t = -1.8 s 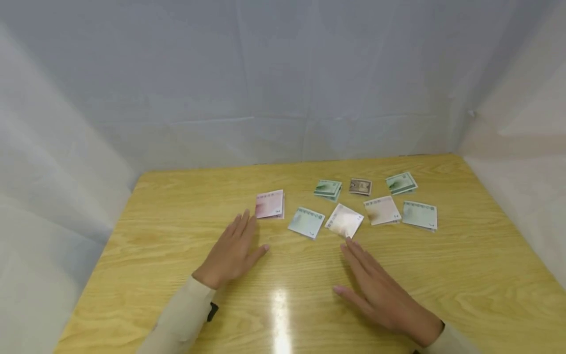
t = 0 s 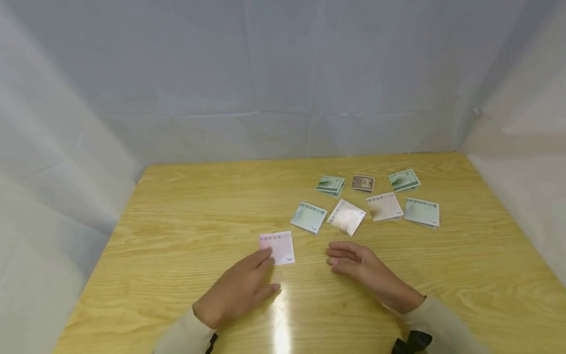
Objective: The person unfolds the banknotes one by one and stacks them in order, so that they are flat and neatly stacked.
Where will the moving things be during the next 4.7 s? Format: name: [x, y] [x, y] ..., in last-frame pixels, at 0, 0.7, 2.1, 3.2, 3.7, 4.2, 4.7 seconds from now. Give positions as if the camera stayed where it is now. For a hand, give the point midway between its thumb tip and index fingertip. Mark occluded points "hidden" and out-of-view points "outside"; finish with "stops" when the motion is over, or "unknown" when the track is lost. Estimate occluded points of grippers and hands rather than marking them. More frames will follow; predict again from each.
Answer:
pink 100 banknote: [278, 248] [302, 260] [313, 254] [313, 258] stops
left hand: [269, 269] [291, 283] [309, 257] [307, 250] [301, 249] [287, 251] [279, 251]
right hand: [322, 248] [319, 247] [312, 249] [306, 246] [315, 248] [327, 245] [336, 248]

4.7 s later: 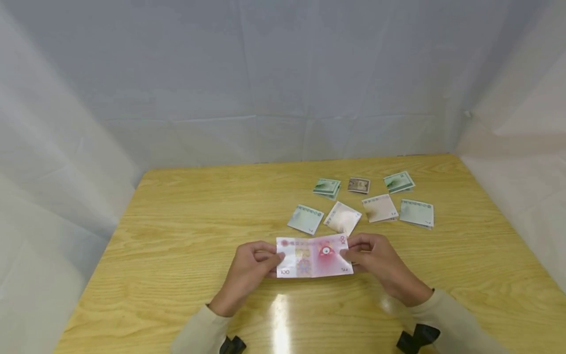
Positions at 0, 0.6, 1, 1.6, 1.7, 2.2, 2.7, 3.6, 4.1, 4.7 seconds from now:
pink 100 banknote: [314, 257] [314, 258] [315, 266] [314, 269] stops
left hand: [276, 252] [274, 256] [277, 267] [275, 271] [274, 271] [270, 261] [269, 255] stops
right hand: [332, 248] [334, 251] [334, 261] [336, 263] [336, 263] [368, 237] [409, 217] [415, 211] [414, 211] [422, 204]

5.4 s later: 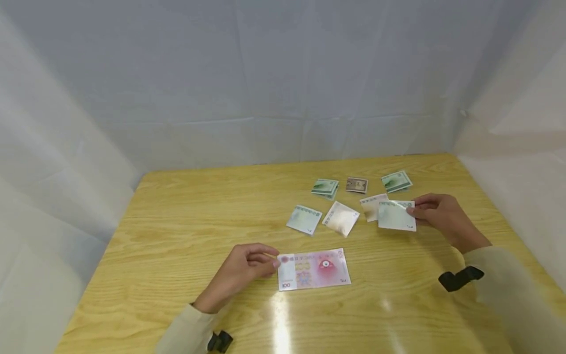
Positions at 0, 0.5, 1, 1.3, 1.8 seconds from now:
green 50 banknote: [397, 215] [361, 231] [328, 246] [318, 248] [310, 244]
left hand: [272, 256] [284, 259] [303, 256] [306, 251] [308, 246]
right hand: [398, 206] [362, 220] [329, 232] [316, 234] [302, 239]

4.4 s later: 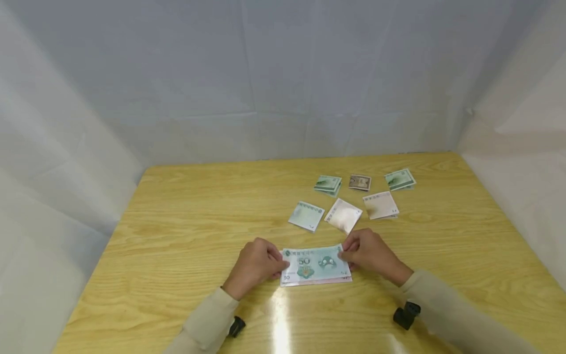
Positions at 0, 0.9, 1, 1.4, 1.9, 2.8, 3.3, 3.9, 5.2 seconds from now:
green 50 banknote: [306, 215] [306, 215] [306, 215] [308, 216] [304, 223] [304, 225] [308, 220] [308, 223] [315, 242]
left hand: [278, 263] [276, 240] [277, 233] [292, 226] [295, 240] [298, 229] [302, 218] [302, 219] [281, 236]
right hand: [332, 252] [328, 233] [325, 230] [317, 224] [316, 219] [309, 216] [303, 214] [300, 219] [327, 230]

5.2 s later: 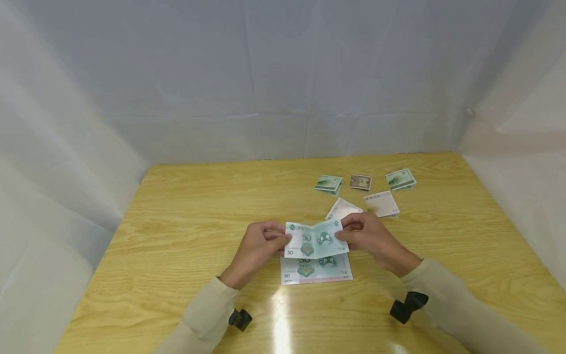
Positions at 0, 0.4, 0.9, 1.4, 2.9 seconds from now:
green 50 banknote: [316, 240] [316, 244] [314, 254] [314, 261] [315, 264]
left hand: [283, 234] [278, 238] [278, 251] [278, 260] [283, 243]
right hand: [327, 228] [332, 235] [333, 246] [332, 254] [350, 214]

